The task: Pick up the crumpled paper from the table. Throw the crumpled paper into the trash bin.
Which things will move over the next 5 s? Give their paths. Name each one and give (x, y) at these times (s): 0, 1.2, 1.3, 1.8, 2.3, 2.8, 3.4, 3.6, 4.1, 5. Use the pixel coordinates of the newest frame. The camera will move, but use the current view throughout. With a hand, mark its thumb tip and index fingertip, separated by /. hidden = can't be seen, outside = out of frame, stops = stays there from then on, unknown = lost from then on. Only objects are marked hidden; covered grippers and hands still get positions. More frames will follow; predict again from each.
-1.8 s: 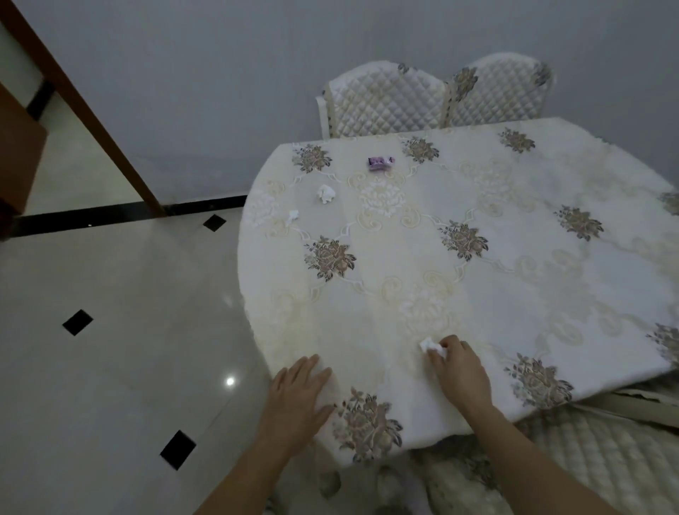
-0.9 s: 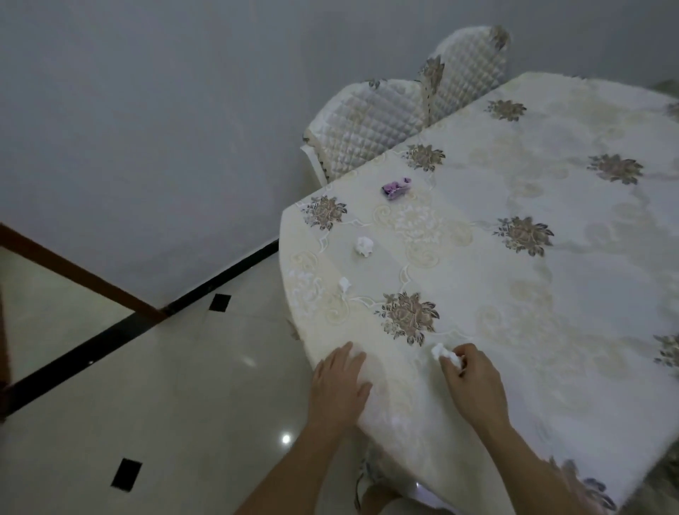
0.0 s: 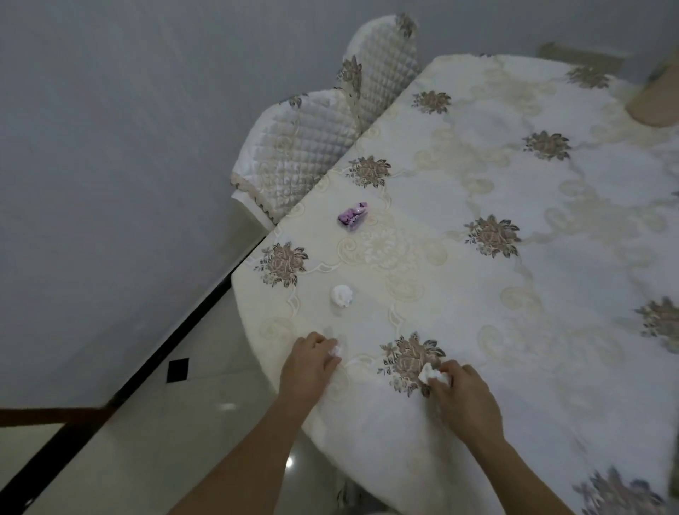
crumpled white paper: (432, 375) outside outside outside hidden hidden hidden outside outside outside
small crumpled white paper: (336, 349) (562, 284) (611, 314) outside outside hidden outside outside outside outside
left hand: (336, 361)/(334, 347) (572, 295)/(565, 285) (625, 327)/(619, 317) outside outside unknown
right hand: (435, 379)/(438, 373) outside outside outside unknown

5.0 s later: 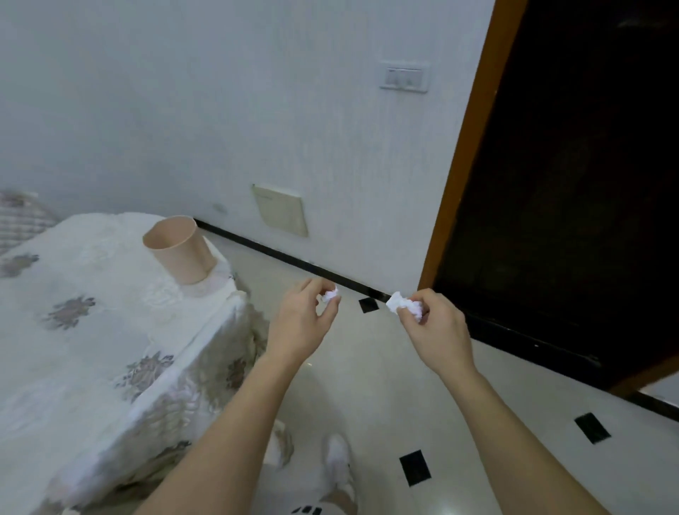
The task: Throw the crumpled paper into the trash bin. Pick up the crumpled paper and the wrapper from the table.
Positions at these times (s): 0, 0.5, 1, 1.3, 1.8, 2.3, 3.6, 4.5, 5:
crumpled white paper: (403, 305) (329, 201) (277, 168) (231, 157) (170, 179) (149, 199) hidden hidden hidden
small crumpled white paper: (330, 295) (278, 201) (238, 167) (199, 163) (152, 197) (143, 215) hidden hidden hidden
left hand: (336, 299)/(332, 296) (282, 203)/(280, 203) (243, 168)/(240, 168) (203, 164)/(200, 164) (157, 196)/(154, 197) (149, 208)/(139, 214) (122, 223)/(93, 238) (192, 421)/(168, 480) outside
right hand: (403, 311)/(408, 309) (329, 204)/(333, 202) (277, 171)/(280, 170) (232, 159)/(235, 159) (174, 181)/(172, 180) (152, 199)/(147, 198) (130, 208)/(106, 209) (157, 389)/(124, 413) outside

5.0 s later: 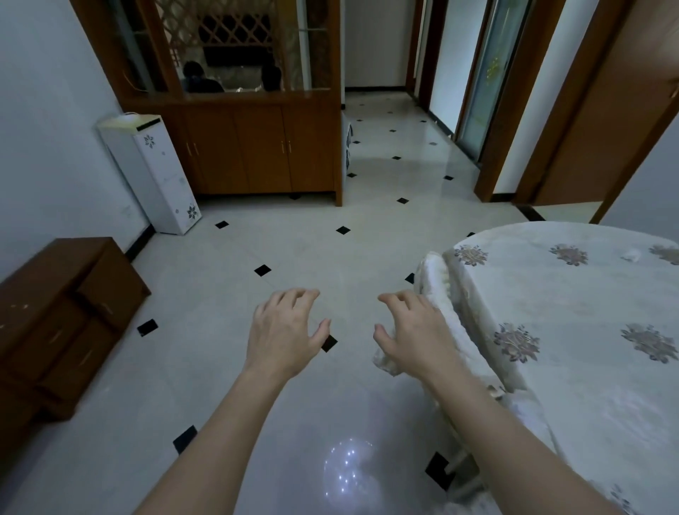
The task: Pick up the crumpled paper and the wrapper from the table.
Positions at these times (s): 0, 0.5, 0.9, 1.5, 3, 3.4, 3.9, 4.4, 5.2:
left hand: (324, 322)/(313, 299) (312, 241)/(305, 230) (328, 197)/(322, 192) (352, 162)/(350, 157) (494, 132)/(498, 127) (532, 130)/(537, 126) (586, 136)/(596, 134) (660, 161)/(676, 163) outside
right hand: (380, 328)/(384, 304) (344, 253)/(348, 239) (352, 206)/(355, 198) (374, 171)/(379, 166) (514, 140)/(525, 138) (551, 140)/(563, 140) (597, 146)/(611, 147) (659, 175)/(675, 180) (657, 223)/(666, 232)

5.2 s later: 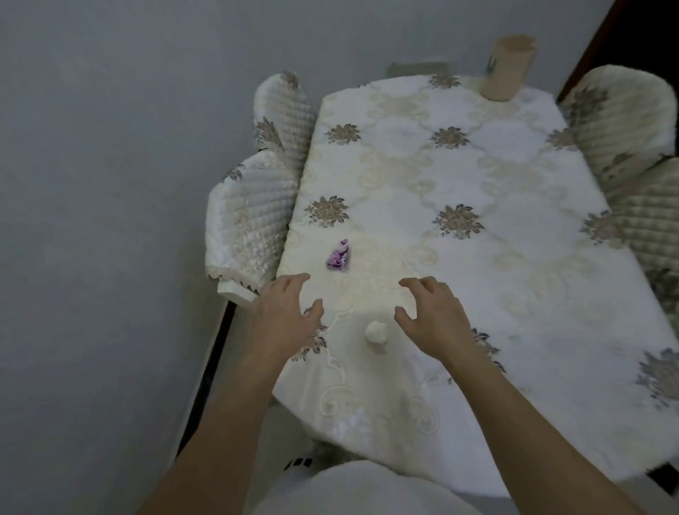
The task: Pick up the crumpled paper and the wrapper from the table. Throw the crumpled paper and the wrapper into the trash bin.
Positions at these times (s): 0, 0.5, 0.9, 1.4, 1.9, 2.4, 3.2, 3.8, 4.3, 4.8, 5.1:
crumpled white paper ball: (377, 332) (377, 332) (376, 330) (376, 332) (420, 282) (493, 280) outside outside outside outside outside
purple wrapper: (338, 256) (338, 256) (340, 257) (346, 261) (368, 244) (424, 252) (617, 457) outside outside outside outside
left hand: (318, 302)/(306, 281) (329, 275)/(324, 260) (340, 261)/(327, 243) (345, 260)/(339, 263) (367, 245)/(366, 246) (424, 256)/(421, 261) (621, 474)/(607, 476) outside outside outside outside
right hand: (398, 309)/(403, 285) (372, 331)/(389, 309) (367, 338)/(381, 315) (370, 337)/(379, 335) (412, 285)/(414, 289) (482, 281)/(486, 290) outside outside outside outside outside

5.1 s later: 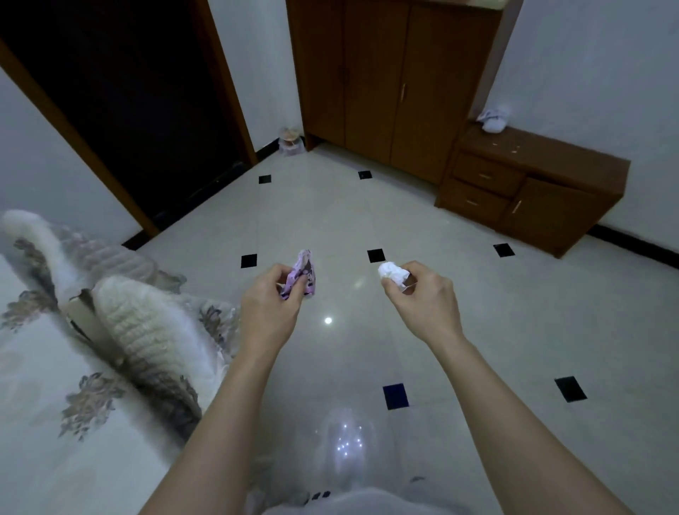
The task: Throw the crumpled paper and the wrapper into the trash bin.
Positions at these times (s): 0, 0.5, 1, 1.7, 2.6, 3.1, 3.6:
crumpled white paper ball: (393, 273) (353, 175) (289, 135) (153, 107) (39, 92) outside outside
purple wrapper: (300, 276) (286, 187) (240, 153) (106, 131) outside outside outside
left hand: (303, 280)/(301, 286) (289, 192)/(290, 194) (243, 156)/(245, 157) (109, 133)/(111, 135) outside/(5, 114) outside outside
right hand: (389, 278)/(399, 290) (353, 178)/(363, 187) (291, 137)/(303, 144) (152, 109)/(167, 112) (37, 93)/(52, 98) outside outside

